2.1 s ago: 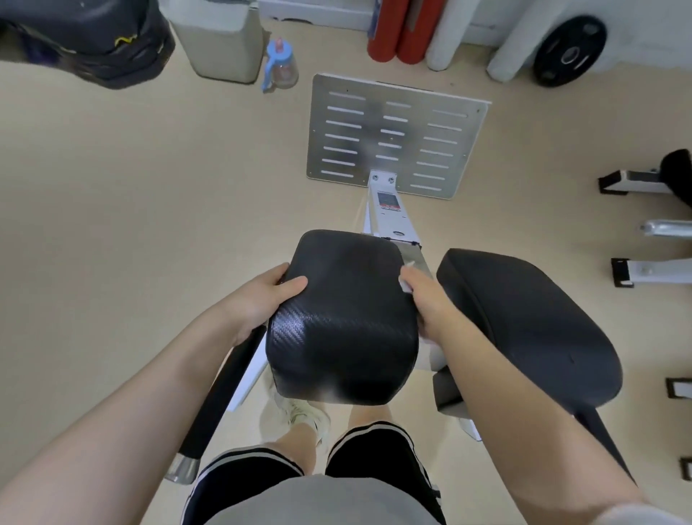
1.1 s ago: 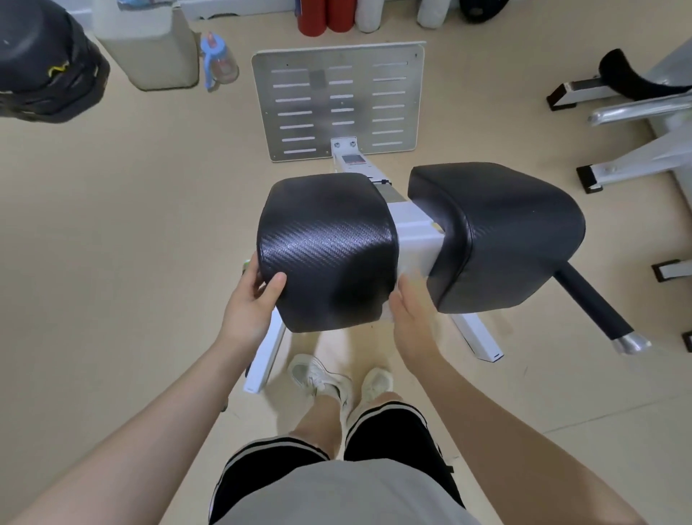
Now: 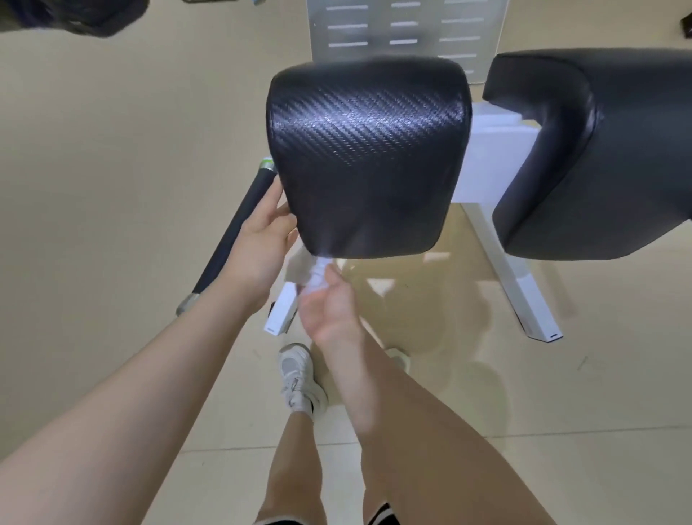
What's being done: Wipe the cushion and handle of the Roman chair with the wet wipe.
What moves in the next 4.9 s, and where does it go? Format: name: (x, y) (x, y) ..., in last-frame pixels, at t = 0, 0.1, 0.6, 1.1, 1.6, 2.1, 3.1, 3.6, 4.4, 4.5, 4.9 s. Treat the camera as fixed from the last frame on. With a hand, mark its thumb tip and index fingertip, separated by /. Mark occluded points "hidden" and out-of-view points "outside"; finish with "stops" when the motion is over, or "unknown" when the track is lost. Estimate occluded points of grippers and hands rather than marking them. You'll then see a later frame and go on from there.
white wet wipe: (317, 275) (290, 256) (234, 102) (293, 229) (232, 198) (226, 181) (160, 292) (282, 233) (369, 318) (460, 354) outside
left hand: (291, 220)/(297, 164) (284, 223)/(302, 167) (211, 195)/(226, 181) (192, 248)/(204, 236) (189, 251)/(213, 245) (186, 252)/(215, 251) (138, 252)/(168, 238) (201, 281)/(218, 247) (329, 297)/(309, 311) (419, 335)/(401, 328) outside
right hand: (329, 263)/(313, 264) (304, 255)/(285, 254) (256, 117)/(229, 99) (281, 248)/(275, 251) (230, 212)/(237, 218) (225, 194)/(214, 212) (167, 280)/(164, 283) (279, 233)/(277, 227) (482, 280)/(466, 285) (627, 284)/(599, 302) outside

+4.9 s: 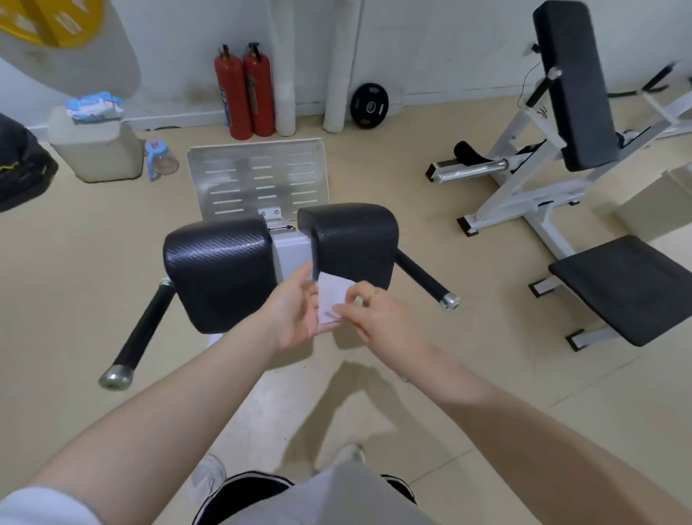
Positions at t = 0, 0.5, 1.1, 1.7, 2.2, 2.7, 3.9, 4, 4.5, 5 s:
white wet wipe: (333, 297) (359, 267) (354, 153) (338, 170) (305, 207) (310, 203) (346, 188) (343, 193) (358, 190) (374, 195)
left hand: (320, 268)/(347, 286) (361, 250)/(365, 248) (353, 158)/(359, 156) (316, 180)/(309, 186) (321, 209)/(313, 206) (323, 205)/(314, 206) (341, 198)/(317, 212) (341, 200)/(317, 210) (337, 205)/(318, 207) (336, 199)/(320, 198)
right hand: (346, 320)/(338, 314) (381, 262)/(367, 250) (368, 156)/(351, 160) (342, 163)/(336, 168) (305, 200)/(310, 208) (312, 201)/(316, 210) (349, 186)/(339, 198) (346, 192)/(335, 196) (364, 187)/(356, 200) (384, 195)/(368, 206)

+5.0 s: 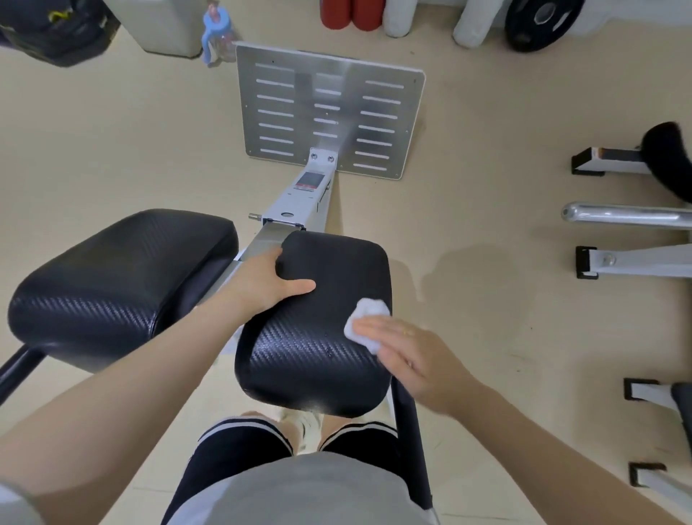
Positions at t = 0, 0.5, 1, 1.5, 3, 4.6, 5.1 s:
white wet wipe: (367, 323) (335, 272) (284, 255) (257, 310) (335, 310) (314, 387) (263, 366)
left hand: (316, 278)/(304, 254) (272, 317)/(274, 287) (269, 318)/(277, 287) (264, 356)/(270, 309) (255, 366)/(256, 316) (237, 360)/(262, 336) (212, 379)/(240, 358)
right hand: (375, 344)/(350, 333) (328, 286)/(316, 269) (270, 273)/(271, 264) (238, 349)/(244, 307) (298, 323)/(319, 298) (329, 416)/(300, 396) (266, 402)/(243, 376)

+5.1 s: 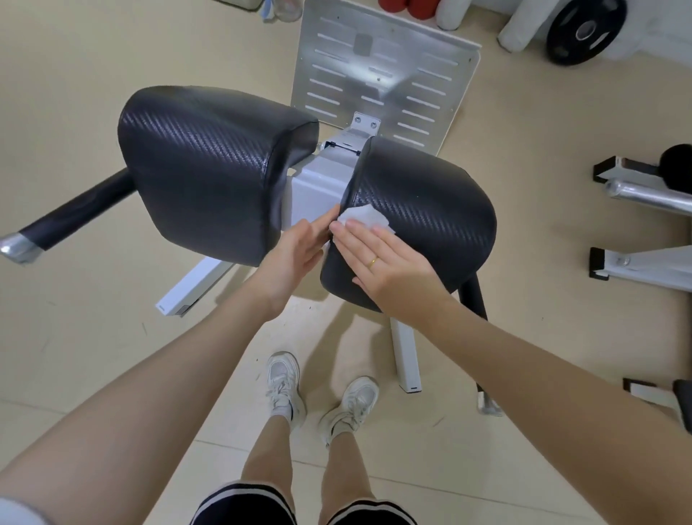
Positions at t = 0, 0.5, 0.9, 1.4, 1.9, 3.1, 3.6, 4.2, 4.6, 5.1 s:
white wet wipe: (363, 220) (357, 261) (366, 290) (424, 299) (417, 298) (353, 161) (359, 142) (353, 154) (384, 145) (377, 138)
left hand: (311, 223)/(337, 212) (305, 235)/(336, 226) (318, 256)/(331, 240) (327, 263)/(337, 242) (323, 251)/(354, 245) (365, 185)/(352, 171) (370, 183)/(359, 171) (326, 79)/(338, 72) (377, 119)/(367, 112) (379, 140)/(381, 144)
right hand: (357, 260)/(342, 226) (363, 292)/(338, 259) (351, 315)/(347, 288) (393, 320)/(409, 296) (419, 301)/(407, 295) (366, 139)/(369, 156) (371, 127)/(367, 137) (350, 142)/(360, 155) (403, 135)/(393, 141) (391, 137)/(387, 148)

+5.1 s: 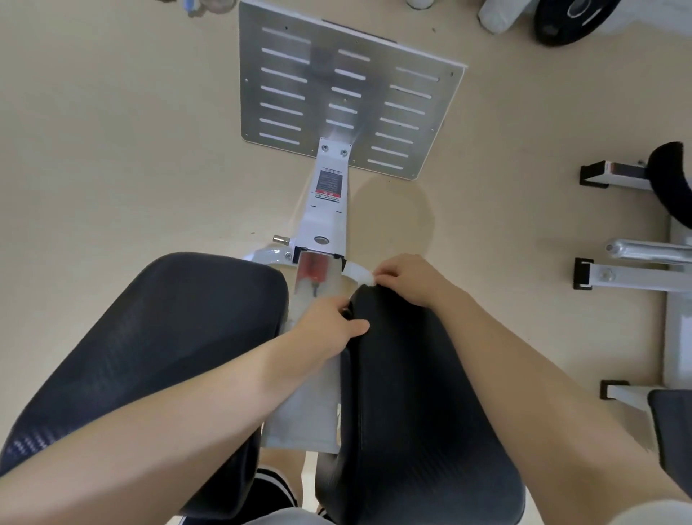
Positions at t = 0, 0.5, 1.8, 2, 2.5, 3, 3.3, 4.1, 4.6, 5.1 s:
white wet wipe: (360, 274) (364, 274) (484, 348) (529, 443) (520, 421) (528, 443) (454, 524) (456, 500) (364, 496) outside
left hand: (368, 323)/(368, 311) (366, 326)/(376, 305) (415, 377)/(372, 327) (429, 412)/(382, 369) (423, 443)/(392, 395) (420, 466)/(399, 423) (365, 523)/(373, 490) outside/(336, 484) outside/(327, 481) outside/(331, 514)
right hand: (378, 277)/(373, 282) (397, 280)/(374, 278) (468, 362)/(464, 375) (525, 459)/(553, 497) (507, 430)/(529, 465) (524, 462)/(518, 465) (464, 524)/(446, 514) (466, 508)/(467, 480) (357, 489)/(348, 503) (330, 524)/outside

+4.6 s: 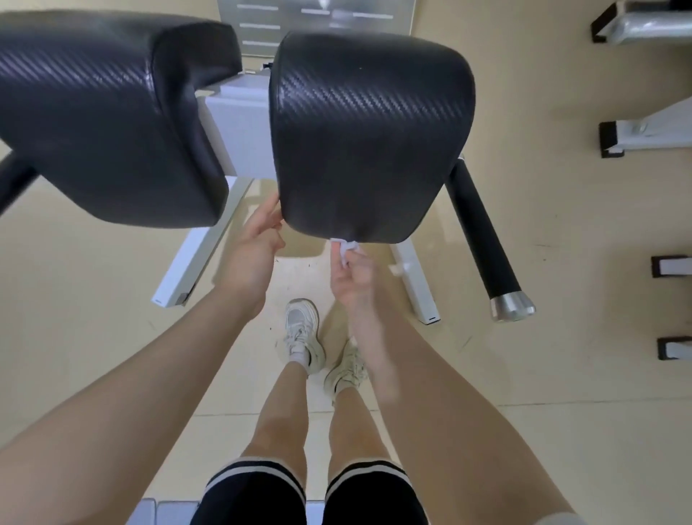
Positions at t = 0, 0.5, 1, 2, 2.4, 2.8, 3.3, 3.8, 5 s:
white wet wipe: (346, 250) (307, 248) (252, 87) (451, 327) (566, 306) (569, 210) (464, 165) (528, 234) (494, 259)
left hand: (278, 244)/(289, 183) (262, 245)/(290, 197) (134, 227)/(158, 210) (405, 281)/(415, 311) (528, 280)/(551, 281) (539, 227)/(574, 205) (477, 245)/(474, 219) (483, 243)/(481, 220) (429, 268)/(434, 252)
right hand: (340, 252)/(327, 249) (303, 245)/(300, 253) (260, 136)/(258, 134) (513, 322)/(480, 338) (576, 306)/(564, 266) (556, 186)/(551, 184) (474, 161)/(456, 163) (526, 220)/(509, 229) (487, 258)/(475, 270)

